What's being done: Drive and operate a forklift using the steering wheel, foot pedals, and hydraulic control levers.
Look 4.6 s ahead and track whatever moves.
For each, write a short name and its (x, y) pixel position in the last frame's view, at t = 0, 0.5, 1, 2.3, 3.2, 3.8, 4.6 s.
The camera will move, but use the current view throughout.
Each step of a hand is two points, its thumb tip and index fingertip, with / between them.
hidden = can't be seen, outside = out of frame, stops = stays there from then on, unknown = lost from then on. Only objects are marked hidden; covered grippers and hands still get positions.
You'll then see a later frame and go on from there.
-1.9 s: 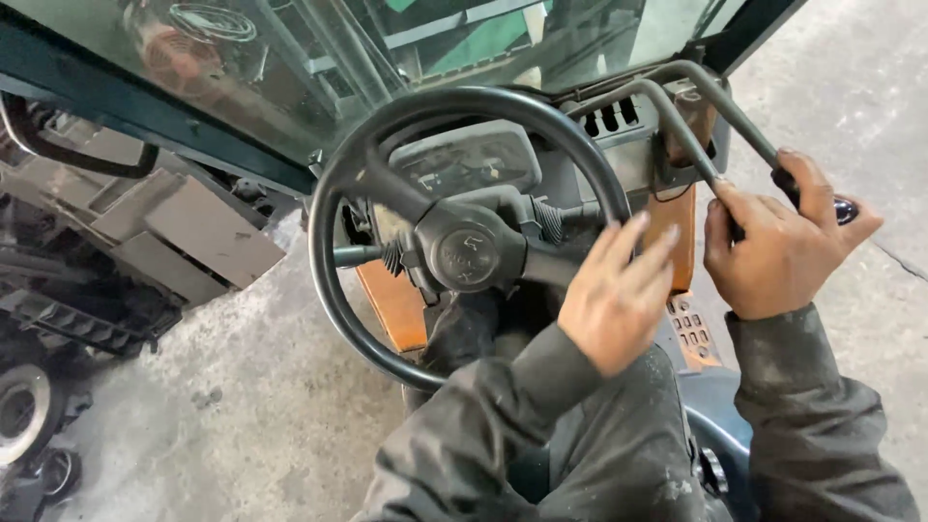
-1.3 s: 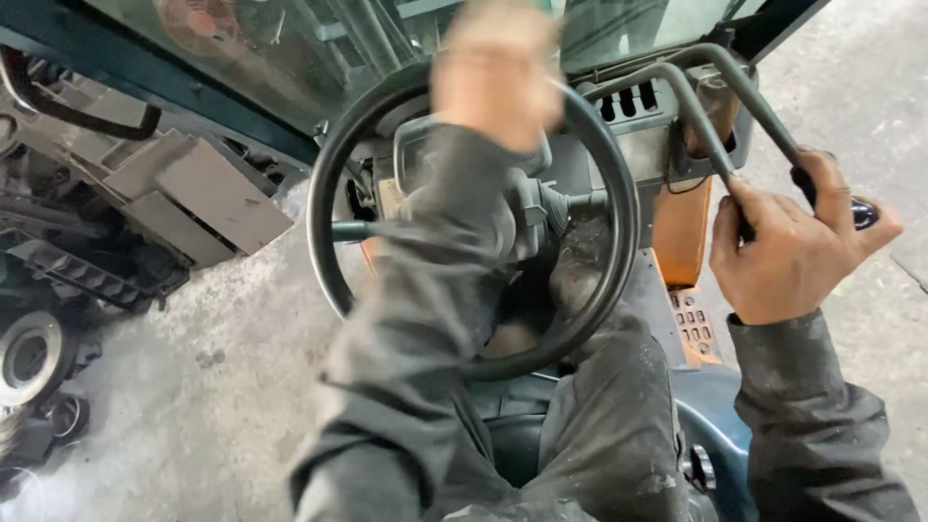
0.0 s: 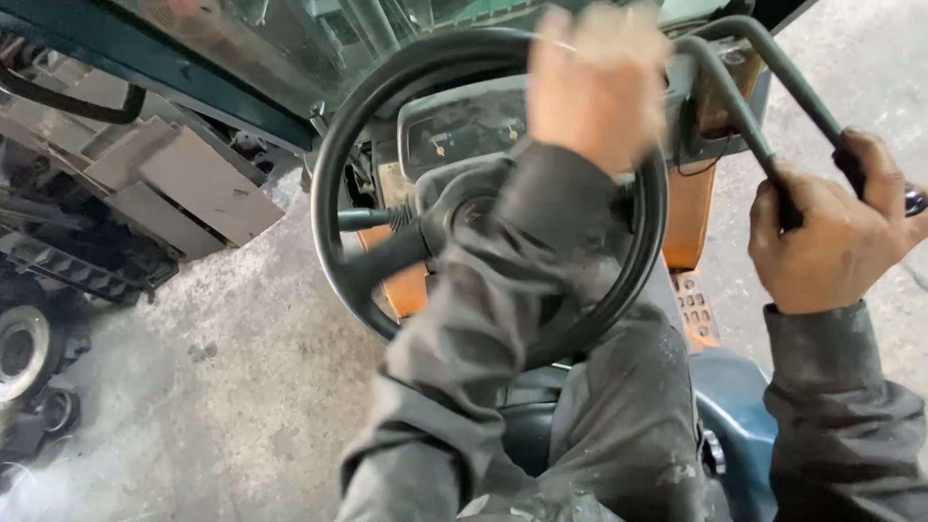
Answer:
black steering wheel with spinner knob: (486, 210) (509, 220) (503, 213) (495, 214) (500, 220) (493, 221) (497, 205)
left hand: (634, 75)/(637, 64) (566, 354)/(568, 329) (716, 164)/(732, 119) (643, 315)/(628, 253) (663, 337)/(657, 313) (682, 188)/(691, 159) (631, 349)/(631, 328)
right hand: (791, 219)/(781, 201) (808, 202)/(795, 195) (801, 210)/(793, 198) (799, 213)/(788, 198) (795, 209)/(788, 197) (792, 206)/(785, 188) (802, 180)/(792, 177)

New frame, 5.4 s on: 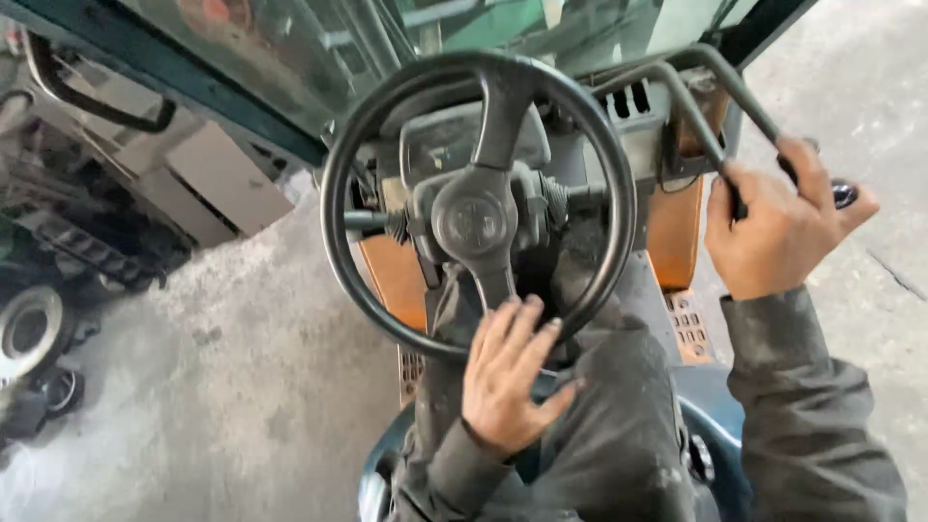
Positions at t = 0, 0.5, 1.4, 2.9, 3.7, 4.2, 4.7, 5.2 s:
left hand: (563, 393)/(539, 334) (372, 291)/(370, 267) (632, 286)/(643, 257) (395, 330)/(392, 313) (362, 329)/(339, 290) (511, 134)/(493, 88) (408, 114)/(381, 75) (463, 362)/(460, 344)
right hand: (737, 200)/(732, 195) (736, 184)/(736, 187) (732, 214)/(727, 203) (738, 219)/(730, 216) (742, 217)/(730, 211) (743, 214)/(733, 206) (731, 224)/(726, 202) (738, 213)/(733, 201)

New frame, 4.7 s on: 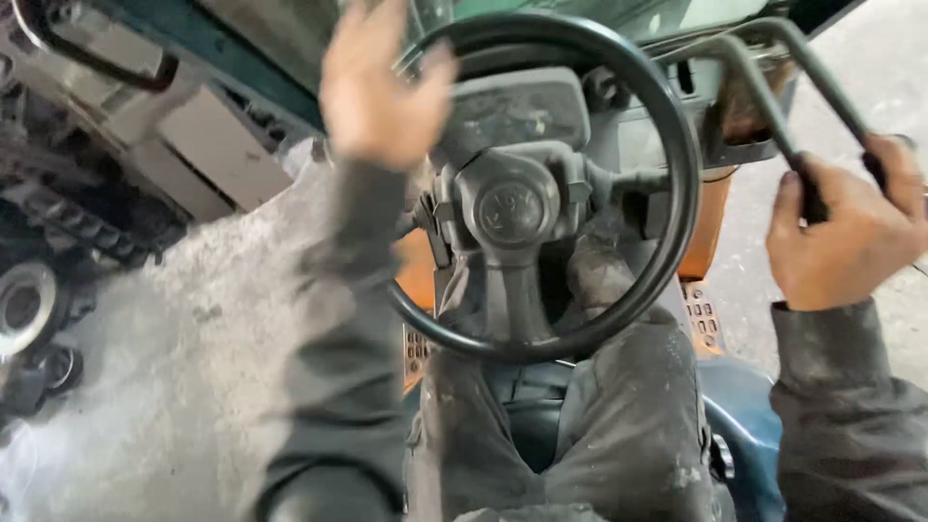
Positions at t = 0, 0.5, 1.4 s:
black steering wheel with spinner knob: (513, 204) (517, 207) (519, 186)
left hand: (451, 69)/(423, 20) (500, 349)/(499, 330) (487, 321)/(478, 303)
right hand: (797, 209)/(795, 185) (811, 198)/(807, 184) (829, 159)/(823, 150)

